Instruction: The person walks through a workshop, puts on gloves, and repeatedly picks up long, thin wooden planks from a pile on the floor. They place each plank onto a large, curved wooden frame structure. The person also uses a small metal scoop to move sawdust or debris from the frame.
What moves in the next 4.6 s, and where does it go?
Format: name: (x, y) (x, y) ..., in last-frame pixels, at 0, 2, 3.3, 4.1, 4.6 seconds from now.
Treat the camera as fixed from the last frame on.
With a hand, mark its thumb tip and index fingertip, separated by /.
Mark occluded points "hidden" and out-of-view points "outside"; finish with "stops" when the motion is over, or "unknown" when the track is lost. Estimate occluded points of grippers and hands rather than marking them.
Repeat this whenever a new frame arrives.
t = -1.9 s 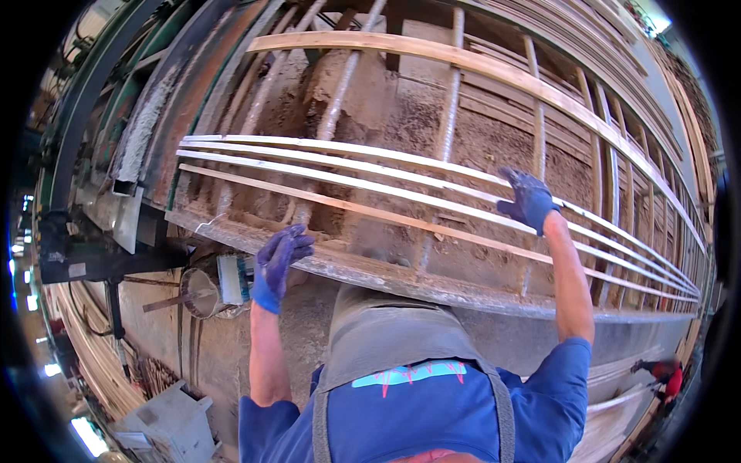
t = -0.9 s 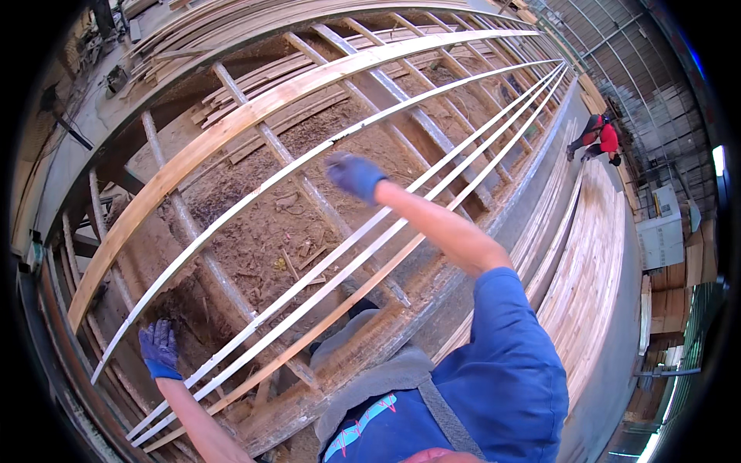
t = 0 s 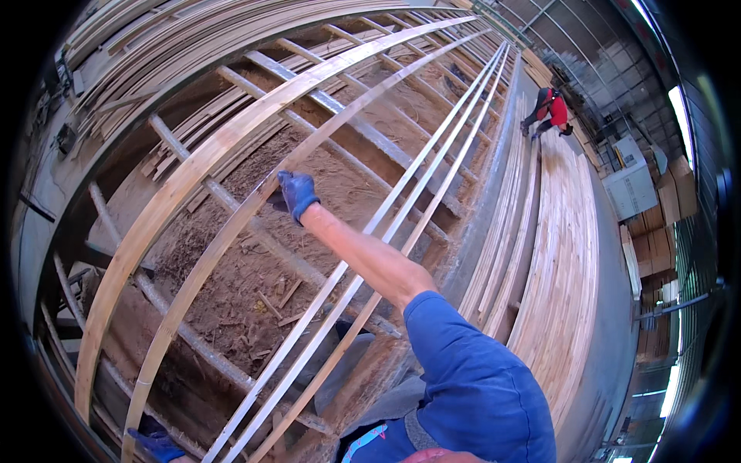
long thin wooden strip: (295, 157) (128, 371) stops
long thin wooden strip: (376, 220) (337, 184) (137, 371) stops
long thin wooden strip: (391, 230) (391, 230) (393, 237) (431, 280) (319, 414)
long thin wooden strip: (409, 245) (409, 245) (409, 245) (409, 245) (287, 390)
left hand: (136, 427)/(135, 420) (153, 422)/(166, 416) (248, 443)/(231, 433) outside outside
right hand: (279, 171)/(275, 176) (338, 179)/(336, 181) (370, 259)/(367, 257) (417, 301)/(414, 298) (389, 318)/(369, 307)

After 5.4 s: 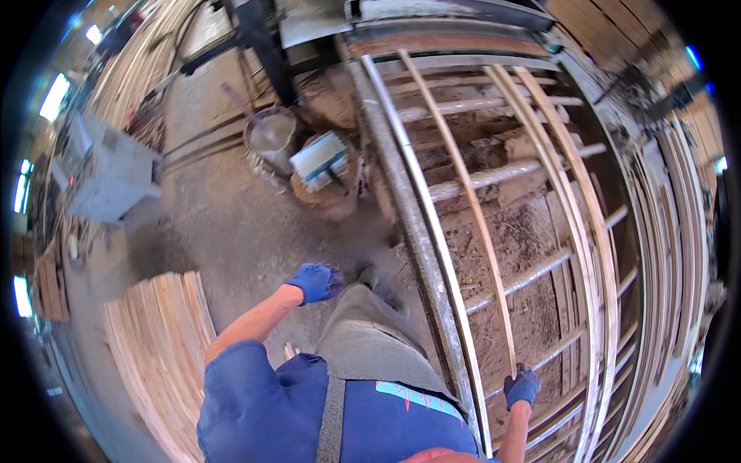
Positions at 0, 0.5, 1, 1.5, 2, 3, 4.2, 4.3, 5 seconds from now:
long thin wooden strip: (480, 226) (482, 264) stops
teal and white scoop with black handle: (320, 161) (320, 161) (318, 155) (478, 157) (474, 109) (508, 193) outside outside outside
left hand: (340, 289)/(338, 280) (269, 309)/(270, 310) (250, 333)/(256, 336) (287, 295)/(292, 299) (289, 296)/(294, 300) (300, 316)/(305, 319) outside outside outside
right hand: (511, 377)/(523, 366) (344, 198)/(349, 189) (322, 170)/(326, 169) (482, 189)/(477, 194) (476, 130)/(474, 140) (509, 226)/(513, 226) outside outside outside

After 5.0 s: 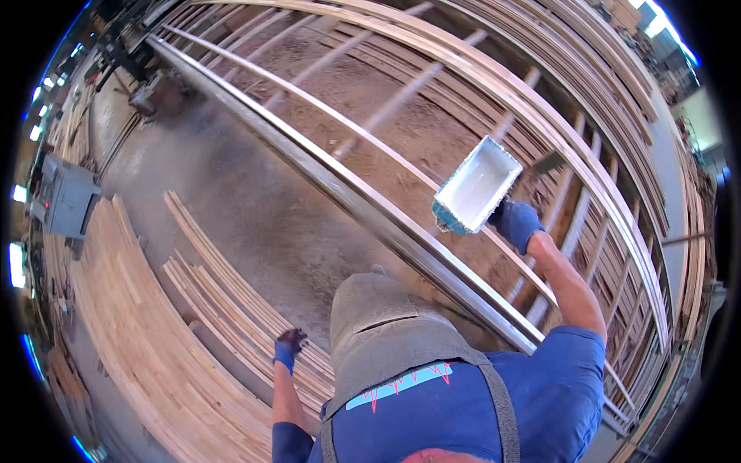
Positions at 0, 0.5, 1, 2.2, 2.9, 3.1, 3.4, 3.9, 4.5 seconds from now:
teal and white scoop with black handle: (477, 185) (581, 298) (621, 358) (641, 401) (645, 407) (646, 404) (645, 396) (640, 384) (621, 347)
left hand: (293, 328)/(299, 328) (387, 424)/(389, 423) (477, 446)/(475, 443) outside (576, 456)/(573, 455) (568, 461)/(566, 460) (567, 456)/(565, 455) (559, 451)/(556, 449) outside/(503, 462)
right hand: (492, 215)/(498, 208) (588, 319)/(587, 312) (621, 368)/(621, 363) (642, 406)/(642, 404) (644, 412)/(645, 410) (644, 410)/(645, 407) (644, 401)/(645, 398) (638, 390)/(639, 387) (617, 358)/(617, 353)

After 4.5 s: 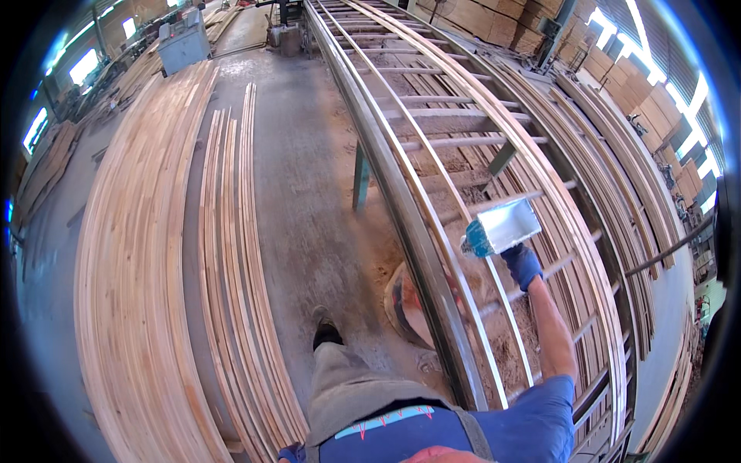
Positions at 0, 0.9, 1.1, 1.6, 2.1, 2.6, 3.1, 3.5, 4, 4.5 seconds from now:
teal and white scoop with black handle: (502, 227) (369, 48) (363, 40) (344, 24) (337, 11) (331, 7) (327, 2) outside outside (291, 22)
left hand: (284, 424)/(291, 424) (244, 202)/(251, 205) (237, 153)/(242, 155) (250, 88)/(252, 89) (247, 61)/(247, 63) (259, 57)/(260, 59) (257, 34)/(258, 36) (261, 40)/(262, 40) (259, 33)/(260, 35) (247, 35)/(247, 37)
right hand: (499, 253)/(501, 253) (365, 54)/(368, 59) (359, 44)/(362, 47) (340, 27)/(341, 29) (332, 14)/(333, 15) (328, 9)/(330, 10) (324, 5)/(324, 5) outside/(323, 1) outside (290, 22)/(292, 24)

